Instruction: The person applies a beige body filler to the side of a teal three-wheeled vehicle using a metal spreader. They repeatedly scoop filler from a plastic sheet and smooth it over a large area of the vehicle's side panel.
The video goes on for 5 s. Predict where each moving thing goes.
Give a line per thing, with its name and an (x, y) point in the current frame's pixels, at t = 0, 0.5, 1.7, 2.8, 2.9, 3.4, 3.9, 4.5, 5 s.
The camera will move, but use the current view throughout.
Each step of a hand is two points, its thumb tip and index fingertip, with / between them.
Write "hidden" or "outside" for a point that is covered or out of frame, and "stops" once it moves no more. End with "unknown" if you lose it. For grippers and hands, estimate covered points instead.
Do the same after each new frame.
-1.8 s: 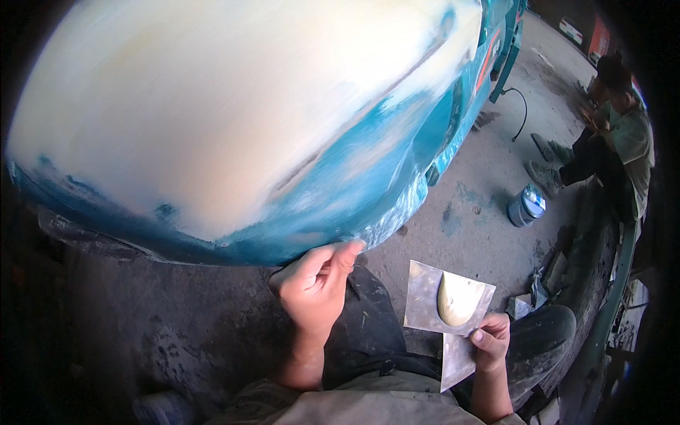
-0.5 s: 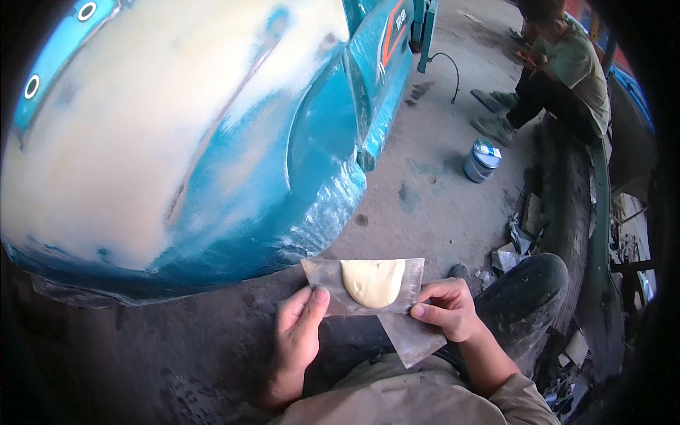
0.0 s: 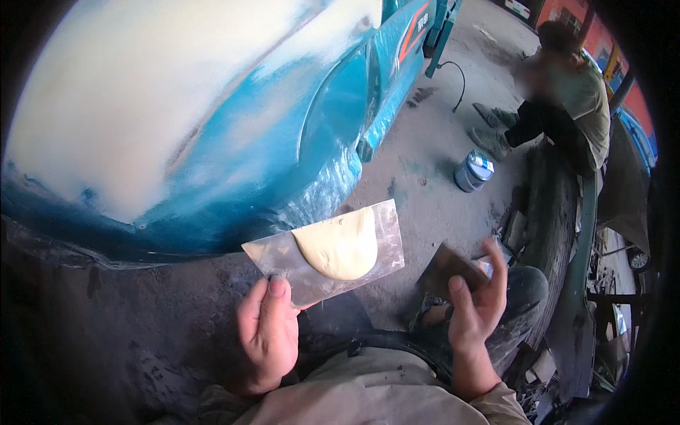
flat sheet with a blob of beige filler: (329, 253) (308, 251) (300, 311) (302, 314) (303, 317) (310, 311) (315, 309) (311, 314) (309, 320)
rectangular metal spreader: (450, 276) (371, 281) (332, 46) (373, 36) (378, 33) (371, 39) (371, 10) (360, 26) (360, 86)
left hand: (274, 291)/(281, 259) (274, 299)/(272, 271) (284, 338)/(276, 326) (284, 341)/(279, 328) (292, 347)/(277, 334) (304, 341)/(285, 330) (306, 338)/(291, 326) (302, 344)/(284, 330) (306, 348)/(285, 337)
right hand: (450, 284)/(458, 258) (350, 321)/(333, 304) (319, 88)/(296, 67) (361, 65)/(350, 45) (366, 62)/(356, 42) (358, 69)/(352, 49) (361, 40)/(351, 16) (341, 59)/(337, 36) (342, 115)/(334, 100)

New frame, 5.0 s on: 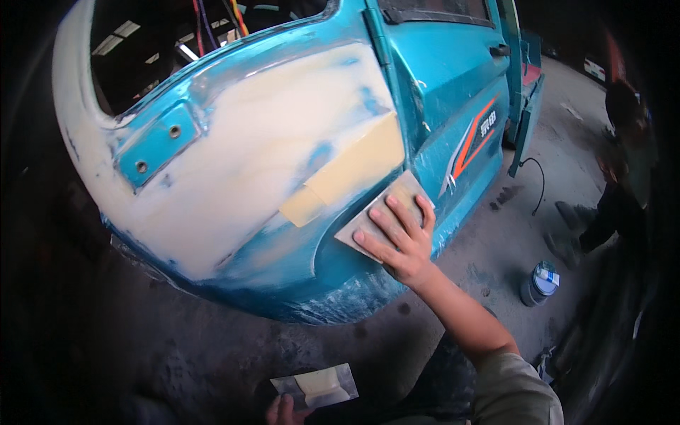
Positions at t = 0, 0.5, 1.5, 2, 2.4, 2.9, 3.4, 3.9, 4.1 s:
flat sheet with a blob of beige filler: (316, 387) (318, 388) (315, 389) (316, 387) (321, 386) (314, 386) (314, 383) (341, 370) (352, 372)
rectangular metal spreader: (385, 217) (330, 209) (301, 240) (345, 272) (276, 270) (299, 277) (361, 313) (385, 361) (408, 355)
left hand: (300, 405)/(290, 390) (291, 397)/(296, 391) (284, 394)/(296, 390) (285, 394)/(295, 388) (290, 394)/(300, 388) (284, 394)/(295, 389) (278, 386)/(289, 376) (299, 365)/(311, 354) (307, 363)/(319, 354)
right hand: (369, 239)/(354, 231) (312, 240)/(293, 229) (292, 266)/(266, 259) (333, 293)/(313, 287) (269, 292)/(241, 287) (287, 294)/(263, 292) (359, 325)/(340, 315) (396, 372)/(373, 353) (413, 348)/(399, 338)

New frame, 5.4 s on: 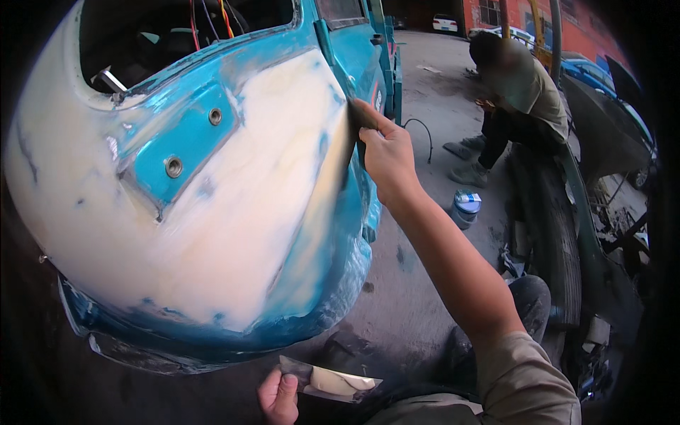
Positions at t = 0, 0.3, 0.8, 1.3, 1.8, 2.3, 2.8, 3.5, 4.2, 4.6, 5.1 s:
flat sheet with a blob of beige filler: (327, 381) (328, 391) (316, 397) (293, 416) outside (278, 422) (312, 395) (298, 402) (309, 393) (312, 391) (302, 395)
rectangular metal spreader: (357, 132) (357, 128) (346, 164) (309, 255) (297, 312) (310, 336) (399, 261) (329, 250) (379, 183) (378, 137) (354, 123)
left hand: (288, 374)/(299, 365) (288, 379)/(302, 375) (277, 386)/(285, 394) (246, 402)/(250, 390) (244, 408)/(249, 401) (232, 401)/(245, 394) (252, 389)/(259, 367) (245, 393)/(251, 376) (265, 380)/(272, 369) (270, 382)/(272, 366) (261, 387)/(264, 370)
right hand: (365, 128)/(355, 102) (361, 140)/(355, 111) (353, 185)/(344, 142) (322, 283)/(304, 236) (284, 335)/(270, 316) (321, 362)/(295, 344) (416, 270)/(403, 237) (326, 279)/(317, 255) (390, 210)/(376, 179) (384, 125)/(366, 104) (366, 136)/(350, 113)

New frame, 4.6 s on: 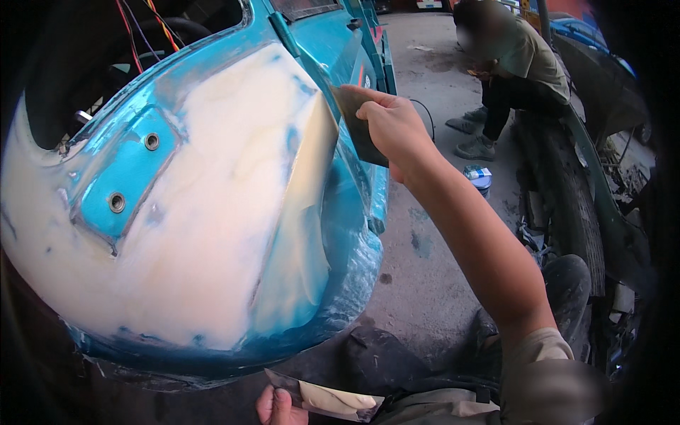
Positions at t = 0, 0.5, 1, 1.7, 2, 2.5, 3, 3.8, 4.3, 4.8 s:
flat sheet with a blob of beige filler: (326, 397) (316, 402) (310, 413) (309, 409) (306, 406) (310, 403) (319, 401) (377, 345) (429, 362) (438, 366)
rectangular metal spreader: (361, 124) (332, 113) (315, 292) (359, 302) (328, 290) (332, 193) (377, 168) (423, 339) (449, 275) (429, 292)
left hand: (283, 392)/(285, 375) (274, 398)/(275, 380) (264, 404)/(266, 389) (263, 398)/(267, 381) (261, 397)/(271, 379) (264, 393)/(272, 377) (272, 393)/(281, 379) (333, 340)/(348, 325) (393, 334)/(415, 331) (411, 337)/(430, 343)
right hand: (365, 110)/(343, 91) (346, 125)/(326, 104) (311, 327)/(290, 316) (370, 282)/(362, 284) (347, 270)/(329, 275) (352, 182)/(334, 191) (396, 157)/(382, 161) (443, 353)/(421, 333) (463, 284)/(450, 271) (431, 314)/(424, 286)

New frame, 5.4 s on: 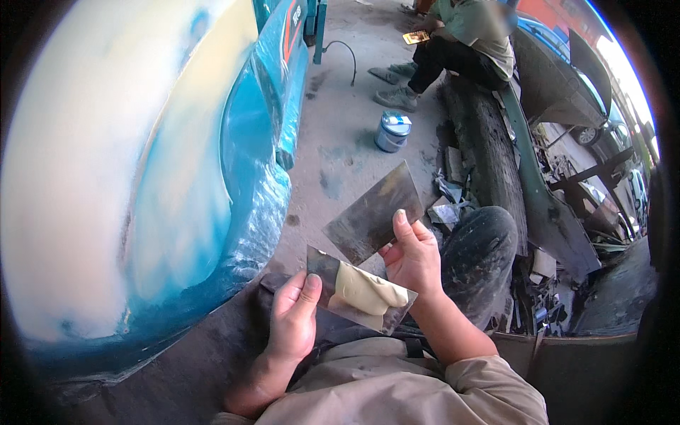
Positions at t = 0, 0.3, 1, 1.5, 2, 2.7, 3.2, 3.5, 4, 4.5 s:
flat sheet with a blob of beige filler: (358, 291) (357, 280) (351, 287) (336, 291) (355, 301) (309, 274) (309, 224) (264, 278) (279, 327) (285, 320)
rectangular metal spreader: (374, 215) (367, 230) (353, 245) (344, 242) (358, 246) (423, 243) (371, 233) (388, 139) hidden hidden
left hand: (313, 278)/(331, 265) (309, 273)/(325, 253) (302, 282)/(314, 274) (291, 283)/(305, 270) (305, 296)/(322, 283) (257, 309)/(247, 265) (293, 291)/(274, 255) (233, 345)/(202, 318) (270, 354)/(245, 363) (261, 358)/(241, 342)
right hand: (400, 213)/(387, 212) (380, 239)/(379, 258) (503, 249)/(501, 251) (470, 240)/(460, 249) (399, 242)/(382, 253) (438, 276)/(447, 255) (377, 278)/(346, 267) (400, 139)/(380, 129) unknown

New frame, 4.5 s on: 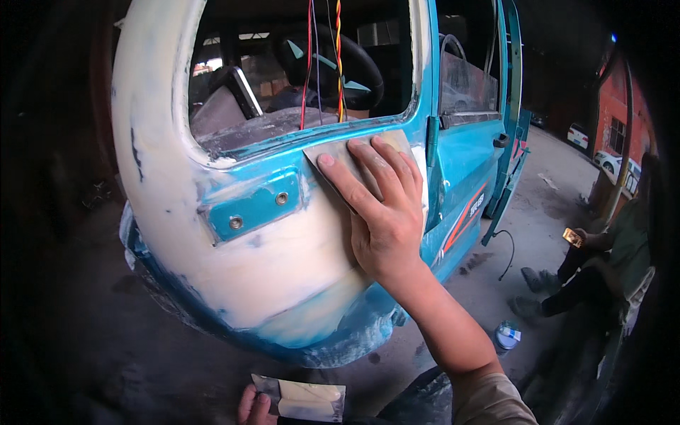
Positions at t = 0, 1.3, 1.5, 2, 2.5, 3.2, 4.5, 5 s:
flat sheet with a blob of beige filler: (301, 399) (354, 399) (354, 399) (354, 398) (351, 395) (357, 397) (361, 400) (367, 400)
rectangular metal spreader: (359, 165) (364, 218) (364, 235) (397, 197) (389, 165) (389, 199) (360, 184) (371, 258)
left hand: (265, 399)/(266, 383) (318, 397)/(322, 385) (316, 393)/(323, 384) (320, 393)/(319, 379) (315, 392)/(321, 379) (324, 390)/(331, 379) (327, 395)/(329, 382) (330, 394)/(337, 388)
right hand: (352, 192)/(326, 159) (355, 239)/(332, 217) (357, 264)/(332, 242) (398, 225)/(370, 204) (378, 188)/(361, 158) (380, 226)/(363, 198) (364, 201)/(331, 179) (364, 279)/(340, 263)

